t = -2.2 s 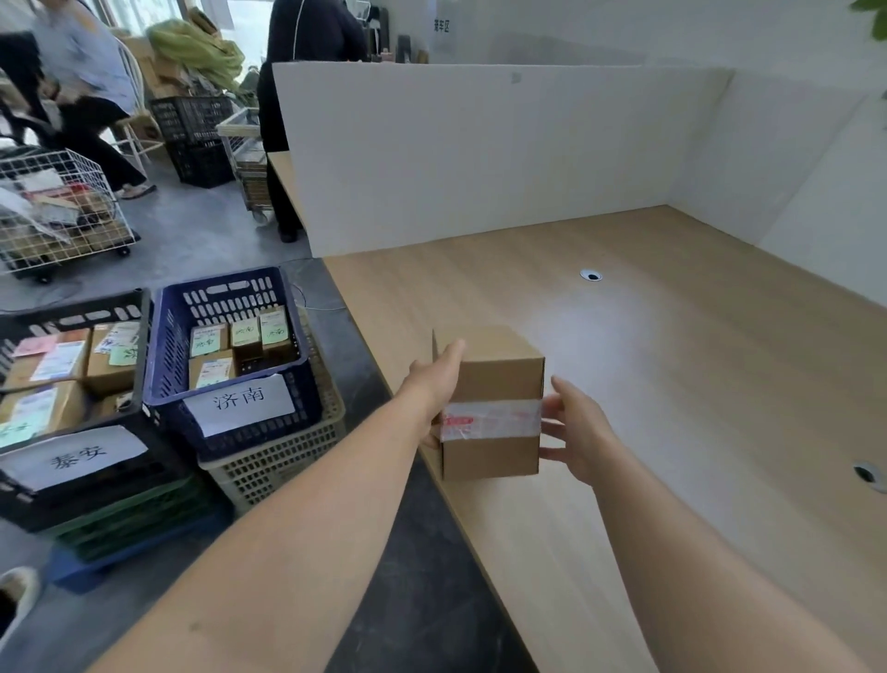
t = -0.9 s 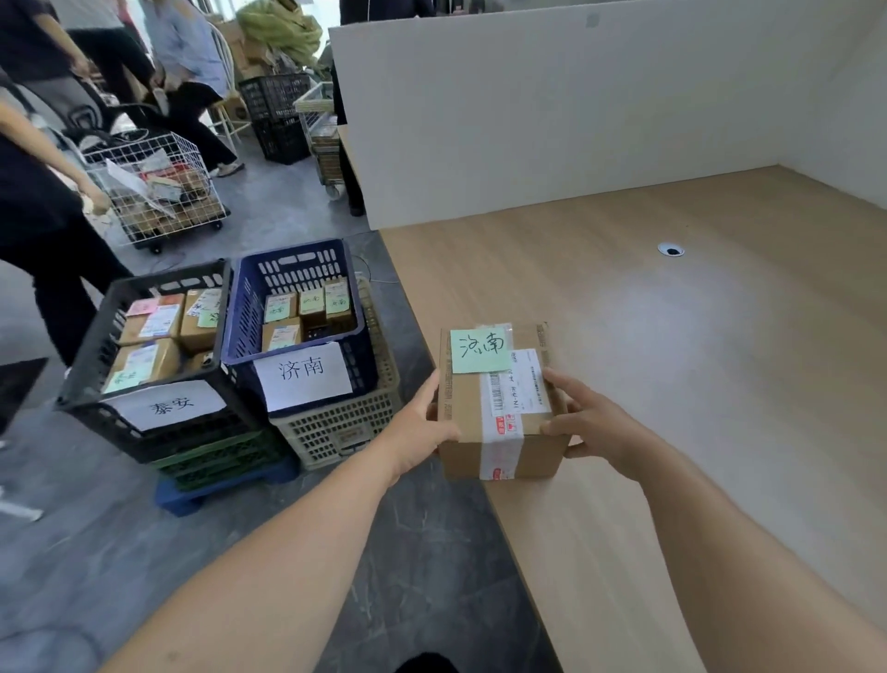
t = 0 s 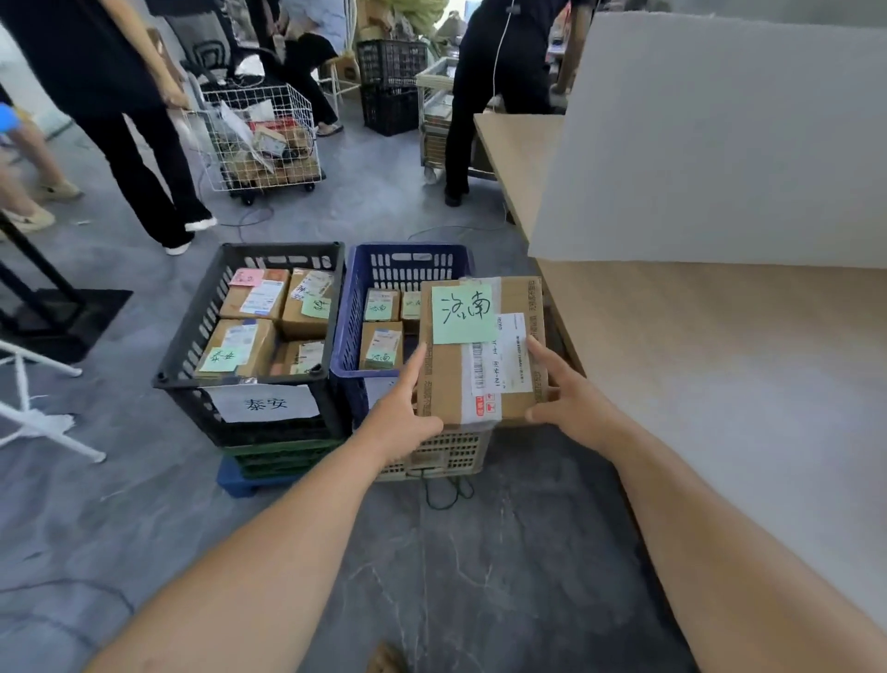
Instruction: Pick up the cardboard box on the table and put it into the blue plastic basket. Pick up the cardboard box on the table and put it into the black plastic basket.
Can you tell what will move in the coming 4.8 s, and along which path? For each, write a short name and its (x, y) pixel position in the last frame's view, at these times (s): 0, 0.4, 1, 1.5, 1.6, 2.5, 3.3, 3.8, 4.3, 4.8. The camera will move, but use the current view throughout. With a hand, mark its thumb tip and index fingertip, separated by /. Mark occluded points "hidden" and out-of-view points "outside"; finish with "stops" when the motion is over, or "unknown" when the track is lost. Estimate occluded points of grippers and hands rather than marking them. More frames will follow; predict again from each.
cardboard box with white and red tape: (482, 351) (424, 302) (436, 284) (431, 328) (429, 334) (428, 343) stops
left hand: (442, 420)/(422, 336) (393, 366)/(373, 300) (414, 331)/(400, 284) (410, 364)/(400, 328) (409, 367)/(401, 332) (406, 359)/(408, 342) (421, 267)/(403, 246) (386, 222)/(369, 196) (432, 274)/(419, 234) (527, 362)/(520, 300)
right hand: (524, 414)/(526, 339) (471, 360)/(465, 292) (472, 324)/(464, 281) (457, 339)/(454, 319) (457, 347)/(454, 326) (447, 356)/(448, 340) (433, 267)/(440, 266) (393, 224)/(411, 226) (445, 288)/(476, 250) (543, 373)/(589, 343)

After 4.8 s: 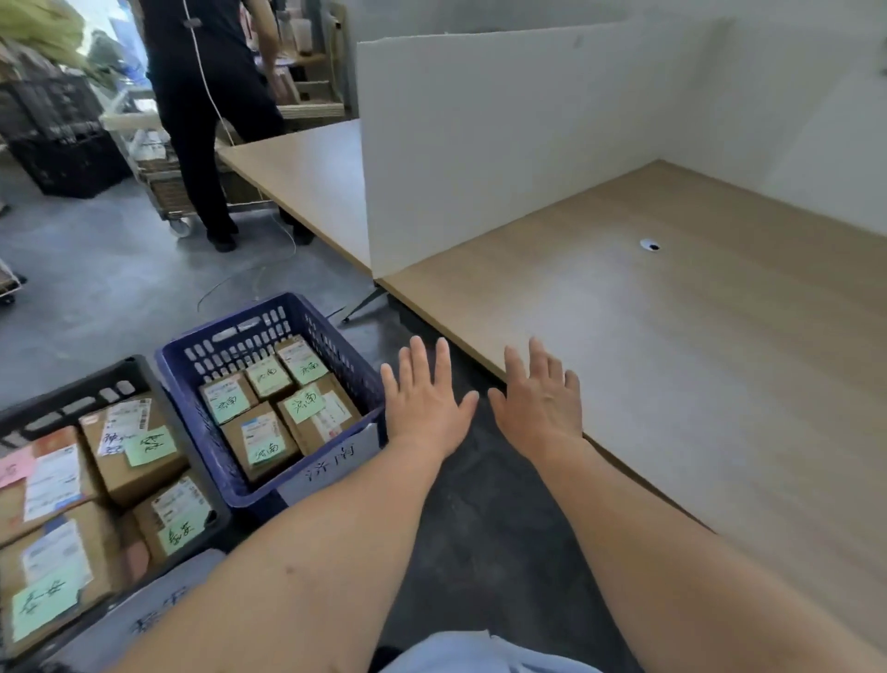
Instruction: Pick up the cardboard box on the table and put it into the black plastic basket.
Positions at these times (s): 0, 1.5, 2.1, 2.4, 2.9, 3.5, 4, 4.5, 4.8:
narrow cardboard box with clear tape: hidden outside outside outside outside outside outside (856, 544) (692, 530)
left hand: (474, 383)/(436, 332) outside outside outside outside outside outside (798, 460)/(750, 451) (643, 469)/(621, 460)
right hand: (492, 385)/(511, 340) outside outside outside outside outside outside (871, 453)/(827, 475) (700, 460)/(677, 444)

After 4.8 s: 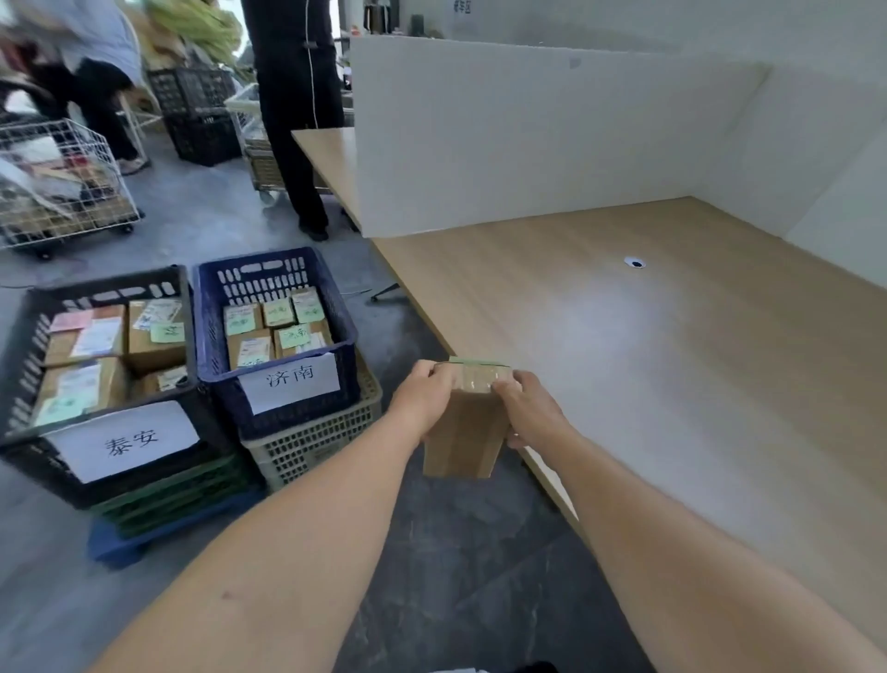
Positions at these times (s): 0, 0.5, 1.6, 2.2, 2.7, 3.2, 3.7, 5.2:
narrow cardboard box with clear tape: (466, 419) (372, 359) (225, 270) (116, 325) (128, 364) (125, 366) (96, 331) hidden
left hand: (447, 369)/(448, 371) (352, 351)/(349, 353) (229, 316)/(192, 280) (122, 365)/(89, 333) (123, 400)/(118, 369) (122, 395)/(121, 385) (141, 322)/(128, 309) (413, 288)/(408, 252)
right hand: (502, 377)/(505, 374) (389, 346)/(393, 349) (262, 308)/(247, 273) (160, 351)/(144, 327) (156, 386)/(151, 368) (153, 381)/(151, 377) (175, 317)/(172, 309) (423, 288)/(457, 254)

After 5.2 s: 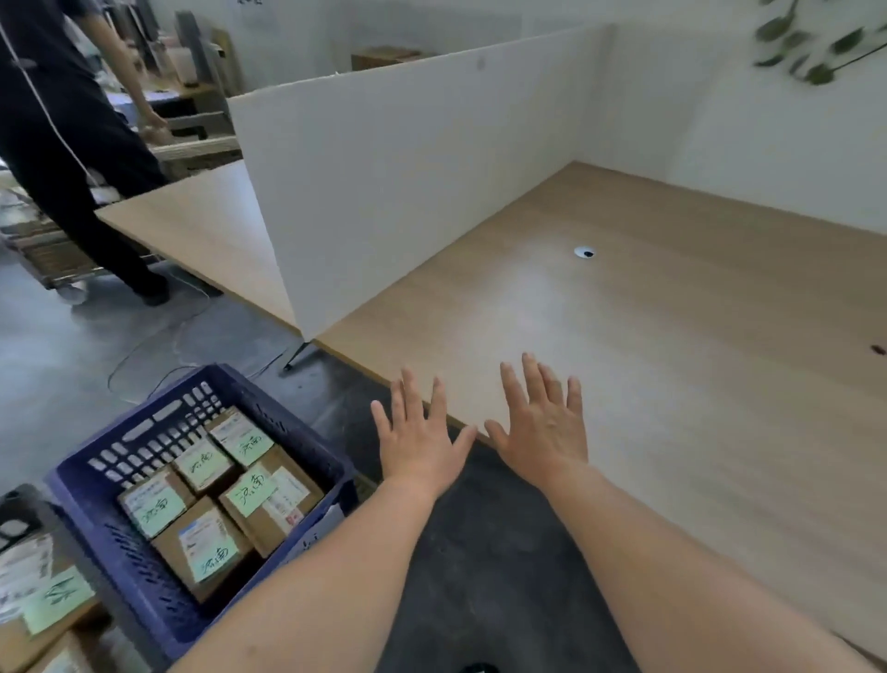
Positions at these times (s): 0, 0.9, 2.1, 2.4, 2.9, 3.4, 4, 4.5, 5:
left hand: (471, 418)/(433, 369) (704, 513)/(689, 433) outside outside outside outside outside outside outside
right hand: (485, 413)/(508, 354) (727, 525)/(785, 480) outside outside outside outside outside outside outside

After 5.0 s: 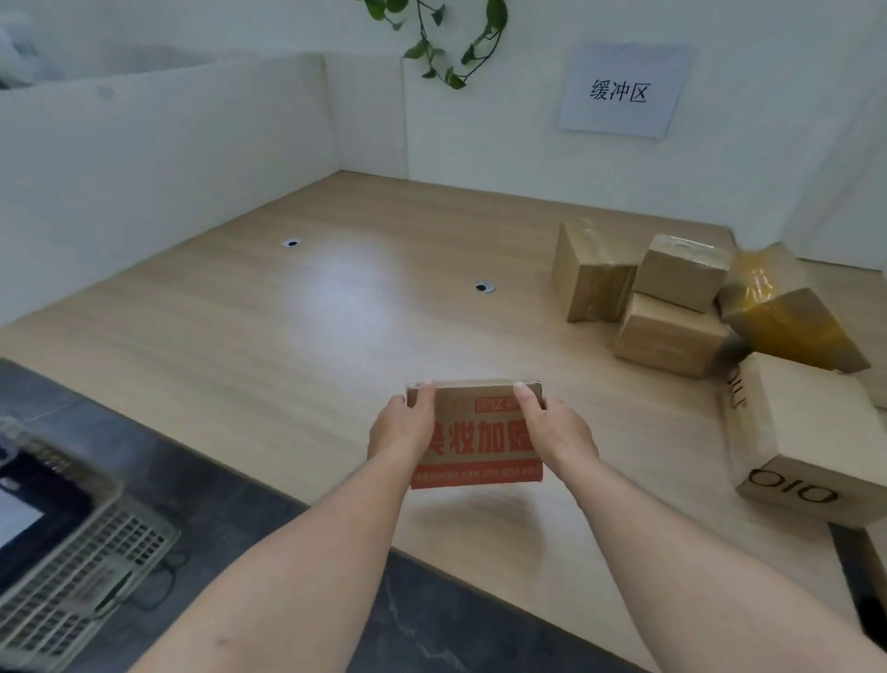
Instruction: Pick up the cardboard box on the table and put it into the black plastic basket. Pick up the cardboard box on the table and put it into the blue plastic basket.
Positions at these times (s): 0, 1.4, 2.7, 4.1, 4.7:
cardboard box with red print: (475, 433) (84, 425) outside outside outside
left hand: (423, 376)/(415, 406) (8, 445)/(9, 447) outside outside outside
right hand: (522, 380)/(526, 416) (142, 394)/(139, 395) outside outside outside

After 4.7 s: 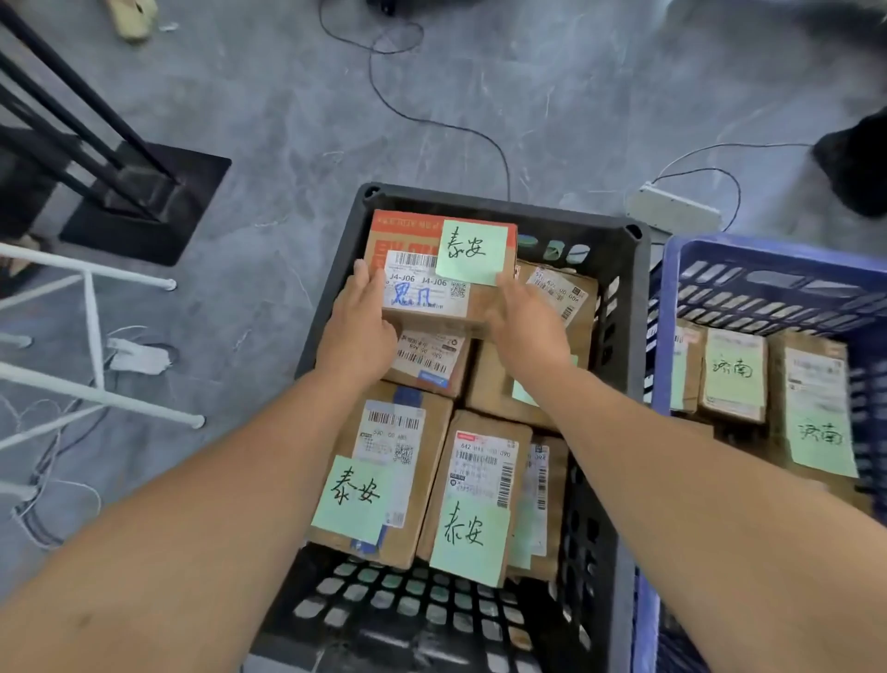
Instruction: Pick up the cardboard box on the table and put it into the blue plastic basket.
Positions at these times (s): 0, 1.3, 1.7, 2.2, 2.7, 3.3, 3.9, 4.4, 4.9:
cardboard box with red print: (439, 272) (436, 298) (436, 298) hidden hidden hidden hidden hidden hidden
left hand: (378, 318)/(373, 259) outside unknown
right hand: (499, 303)/(501, 268) outside unknown

